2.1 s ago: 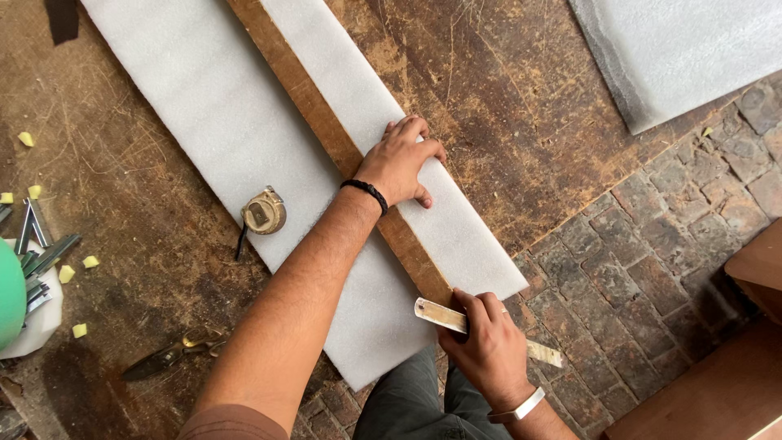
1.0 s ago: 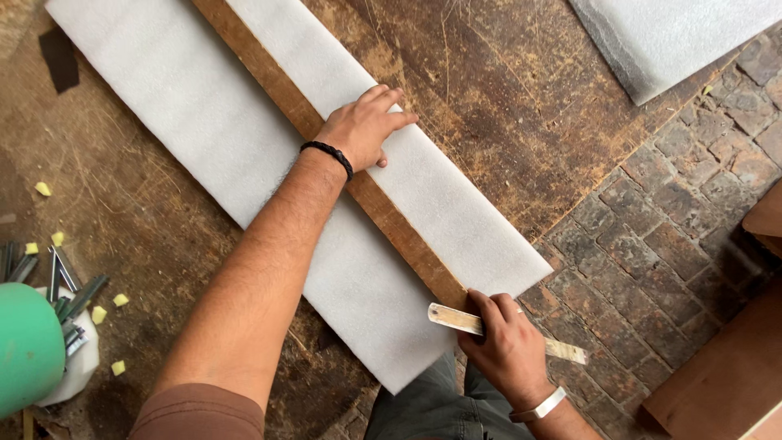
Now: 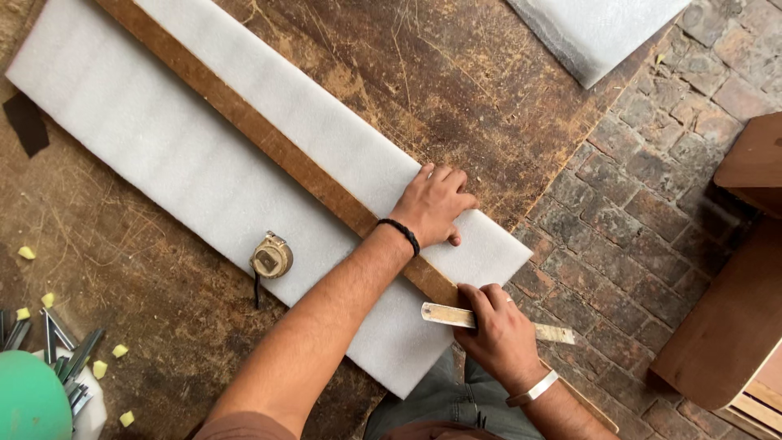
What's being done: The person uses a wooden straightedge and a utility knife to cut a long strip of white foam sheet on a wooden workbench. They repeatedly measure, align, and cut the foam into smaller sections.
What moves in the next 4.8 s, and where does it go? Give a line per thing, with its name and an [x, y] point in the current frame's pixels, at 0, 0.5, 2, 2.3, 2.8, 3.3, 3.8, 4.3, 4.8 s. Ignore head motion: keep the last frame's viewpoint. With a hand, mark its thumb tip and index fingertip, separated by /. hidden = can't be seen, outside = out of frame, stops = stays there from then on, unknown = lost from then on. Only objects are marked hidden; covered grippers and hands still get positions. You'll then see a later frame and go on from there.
long wooden straightedge: [348, 208] [349, 206] [338, 207] [348, 212] [357, 194] [352, 188] [344, 170] [328, 161] [330, 162]
long flat metal blade: [497, 324] [497, 313] [452, 202] [492, 307] [499, 288] [500, 281] [495, 267] [483, 276] [475, 282]
left hand: [456, 241]/[472, 201] [474, 230]/[485, 196] [334, 205]/[299, 181] [345, 203]/[304, 177] [352, 208]/[309, 174] [351, 206]/[313, 172] [350, 195]/[312, 162] [305, 114]/[243, 90] [304, 117]/[247, 93]
right hand: [460, 323]/[463, 282] [452, 321]/[461, 281] [427, 228]/[445, 194] [436, 317]/[442, 273] [455, 291]/[458, 252] [454, 283]/[459, 248] [452, 279]/[452, 230] [475, 261]/[469, 245] [476, 264]/[474, 249]

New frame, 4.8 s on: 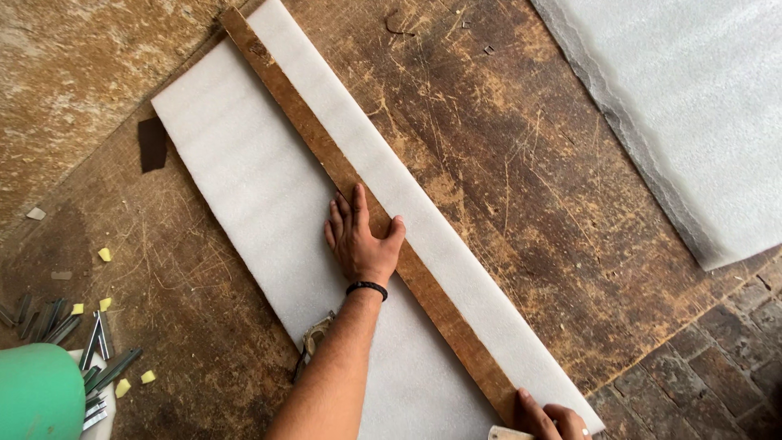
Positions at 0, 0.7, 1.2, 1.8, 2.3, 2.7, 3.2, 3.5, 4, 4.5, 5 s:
long wooden straightedge: [403, 254] [400, 269] [398, 259] [396, 244] [405, 245] [426, 242] stops
long flat metal blade: [519, 436] outside outside [534, 401] [471, 308] [454, 256] [385, 133] [285, 73] [279, 72] [318, 114] [356, 162]
left hand: [398, 218]/[355, 184] [394, 211]/[352, 177] [392, 204]/[352, 171] [398, 210]/[353, 178] [402, 212]/[357, 176] [400, 255]/[355, 174] [396, 250]/[347, 168] [390, 252]/[351, 188] [390, 245]/[350, 177] [393, 237]/[342, 163] [392, 233]/[337, 155]
right hand: [525, 413]/[527, 396] outside/[525, 412] outside/[524, 405] [480, 398]/[496, 350] [472, 331]/[480, 300] [486, 336]/[491, 319] [415, 203]/[420, 175] [317, 111]/[307, 85] [306, 92]/[292, 72] [341, 140]/[323, 111] [388, 196]/[372, 163]

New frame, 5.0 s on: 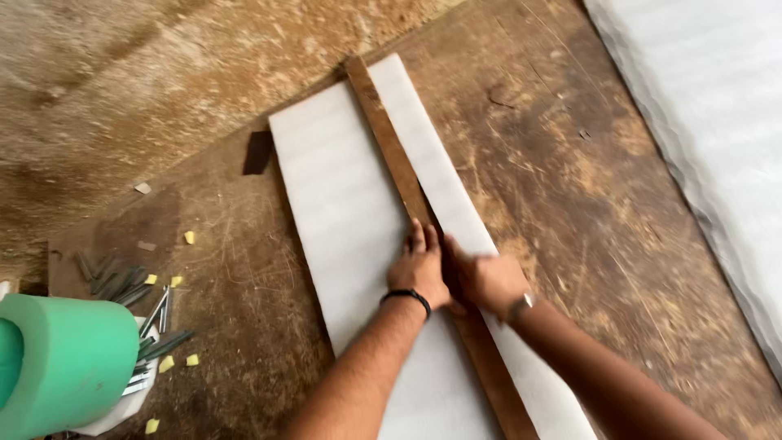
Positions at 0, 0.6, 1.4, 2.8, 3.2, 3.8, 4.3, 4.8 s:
long wooden straightedge: [462, 312] [462, 312] [462, 312] [462, 312] [508, 288] [541, 354] stops
long flat metal blade: [440, 232] [525, 432] outside outside outside [612, 392] [478, 378] [531, 351]
beige tape measure: [367, 381] [367, 381] [367, 381] [367, 381] [370, 382] outside outside [381, 438]
long white foam sheet: [403, 281] [403, 281] [403, 281] [403, 281] [401, 301] [376, 319] stops
left hand: [463, 314]/[427, 223] outside/[489, 342] outside/[488, 357] outside/[508, 353] [435, 384]/[417, 334] outside/[441, 420] outside/[441, 427] [403, 434]/[396, 423]
right hand: [462, 273]/[455, 237] outside outside outside outside outside outside [507, 402]/[526, 398]

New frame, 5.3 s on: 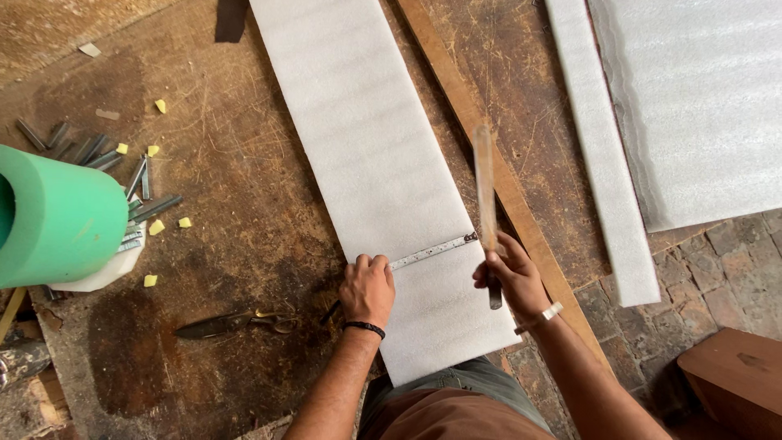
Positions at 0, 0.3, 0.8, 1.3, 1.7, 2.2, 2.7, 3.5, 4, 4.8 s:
long flat metal blade: [487, 218] [502, 261] [481, 326] [481, 328] [482, 331] [480, 329] [484, 322] [479, 283] [484, 279] [411, 146]
beige tape measure: [370, 273] [372, 275] [372, 273] [372, 271] [375, 273] [371, 269] [373, 269] [312, 79] [313, 96] [310, 100]
left hand: [389, 270]/[383, 264] [392, 267]/[386, 265] [395, 267]/[386, 268] [396, 266]/[387, 266] [396, 266]/[387, 266] [394, 265]/[386, 268] [397, 266]/[389, 267] [330, 83]/[323, 90] [334, 95]/[325, 95] [337, 105]/[331, 99]
right hand: [493, 255]/[486, 248] [494, 258]/[489, 252] [467, 303]/[468, 274] [469, 303]/[468, 275] [468, 305]/[469, 278] [468, 306]/[468, 280] [471, 302]/[475, 275] [473, 291]/[475, 273] [473, 276]/[484, 255] [398, 115]/[392, 92]

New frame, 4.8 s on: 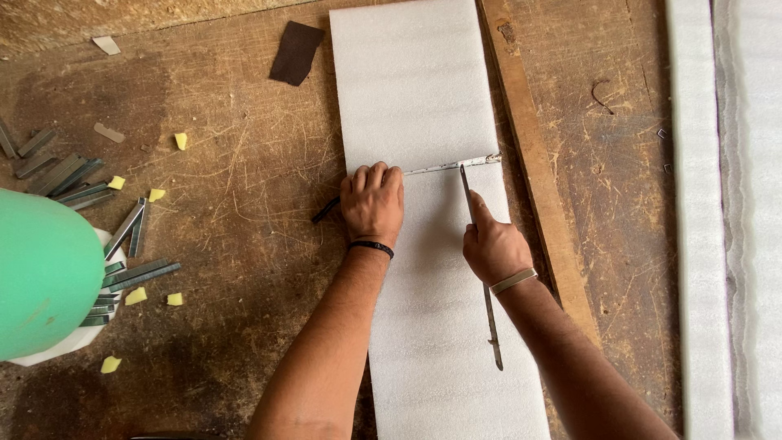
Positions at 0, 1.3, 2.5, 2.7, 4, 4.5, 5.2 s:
long wooden straightedge: [568, 275] [568, 275] [455, 279] [443, 276] [421, 288] stops
long flat metal blade: [483, 266] [493, 288] outside outside outside outside outside
beige tape measure: [375, 183] [375, 174] [322, 281] stops
long white foam sheet: [437, 263] [437, 263] [438, 281] [437, 274] [412, 255] stops
left hand: [400, 182]/[393, 172] [397, 171]/[391, 169] [470, 377]/[449, 325] [472, 358]/[451, 311] [495, 309]/[472, 256] stops
right hand: [477, 224]/[475, 191] [485, 250]/[481, 217] outside outside outside outside outside

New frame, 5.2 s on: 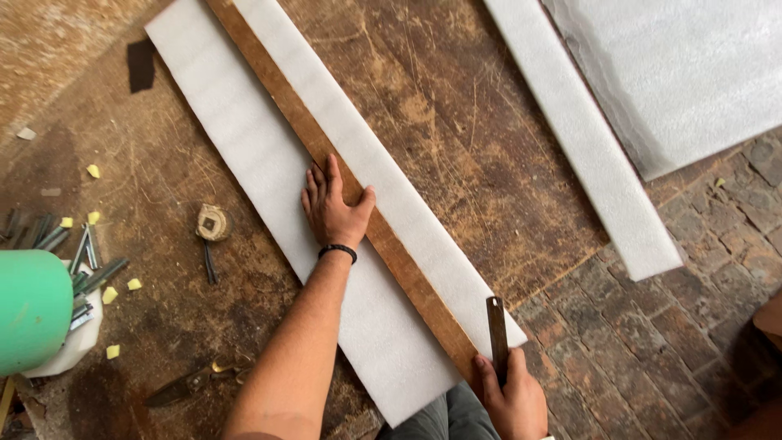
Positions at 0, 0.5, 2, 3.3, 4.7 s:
long wooden straightedge: [370, 220] [379, 222] [391, 215] stops
long flat metal blade: [499, 348] [519, 341] [251, 25] [492, 364] [580, 303]
left hand: [372, 187]/[329, 153] [371, 184]/[327, 150] [348, 209]/[321, 159] [364, 205]/[312, 132] [402, 271]/[371, 225]
right hand: [480, 358]/[503, 363] [496, 349]/[518, 361] [262, 42]/[249, 17] [519, 414]/[501, 376] [596, 398]/[596, 374]

